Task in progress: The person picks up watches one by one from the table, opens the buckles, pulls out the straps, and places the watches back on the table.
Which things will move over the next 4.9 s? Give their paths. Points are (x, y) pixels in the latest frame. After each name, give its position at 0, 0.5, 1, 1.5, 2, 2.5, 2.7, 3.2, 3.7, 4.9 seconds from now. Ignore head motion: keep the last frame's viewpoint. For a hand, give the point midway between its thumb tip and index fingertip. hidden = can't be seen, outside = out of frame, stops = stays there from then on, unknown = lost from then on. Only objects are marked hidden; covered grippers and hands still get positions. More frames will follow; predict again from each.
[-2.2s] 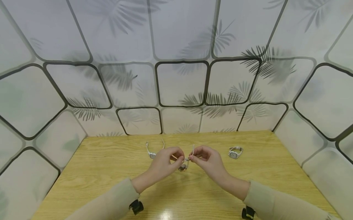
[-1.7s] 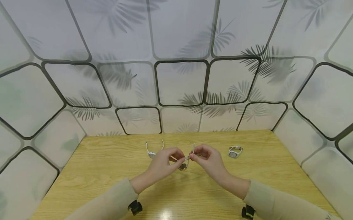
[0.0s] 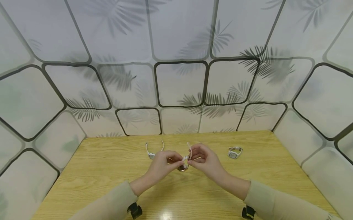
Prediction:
round rose-gold watch with white strap: (184, 166) (184, 166) (185, 165) (185, 164) (185, 164) (185, 163) (185, 163) (186, 160) (185, 156) (185, 153)
left hand: (185, 161) (184, 160) (183, 158) (183, 158) (183, 157) (182, 157) (181, 157) (179, 155) (177, 151) (176, 147)
right hand: (189, 156) (188, 157) (188, 158) (189, 159) (191, 160) (194, 160) (195, 158) (197, 154) (198, 151) (198, 148)

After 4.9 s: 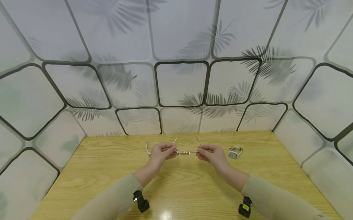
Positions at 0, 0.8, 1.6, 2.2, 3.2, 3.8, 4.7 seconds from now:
left hand: (176, 147) (177, 150) (179, 154) (179, 152) (179, 151) (178, 151) (183, 147)

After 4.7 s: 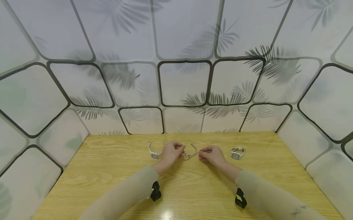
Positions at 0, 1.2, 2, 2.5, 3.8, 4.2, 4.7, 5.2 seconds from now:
left hand: (185, 147) (205, 148) (214, 153) (221, 158) (227, 157) (229, 154) (231, 152) (232, 152)
right hand: (199, 152) (217, 148) (230, 148) (237, 149) (247, 152) (248, 151) (246, 150) (244, 150)

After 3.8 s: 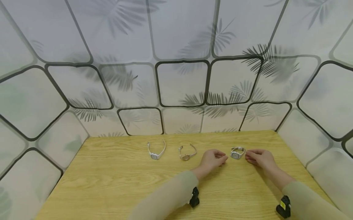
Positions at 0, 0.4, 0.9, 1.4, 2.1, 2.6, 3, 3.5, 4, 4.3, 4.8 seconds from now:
square silver watch with white strap: (237, 154) (237, 154) (237, 154) (237, 153) (235, 154) (231, 153) (229, 153) (225, 154) (221, 154) (217, 154) (211, 156)
left hand: (227, 156) (228, 153) (230, 151) (232, 152) (233, 153) (229, 152) (227, 152) (224, 152) (220, 153) (216, 153) (209, 155)
right hand: (247, 151) (247, 150) (245, 149) (243, 150) (241, 151) (237, 149) (235, 149) (231, 150) (227, 150) (223, 151) (215, 153)

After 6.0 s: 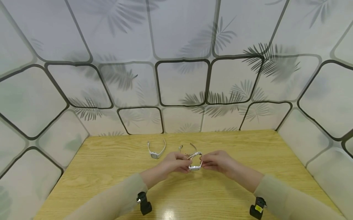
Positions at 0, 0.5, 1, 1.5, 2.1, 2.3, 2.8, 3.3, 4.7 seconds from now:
square silver watch with white strap: (195, 164) (190, 165) (189, 167) (186, 167) (183, 168) (183, 169) (183, 171) stops
left hand: (192, 163) (186, 164) (185, 166) (182, 166) (181, 165) (183, 164) stops
right hand: (200, 159) (196, 161) (195, 162) (191, 164) (189, 164) (189, 165) (188, 165) (186, 161) (186, 162)

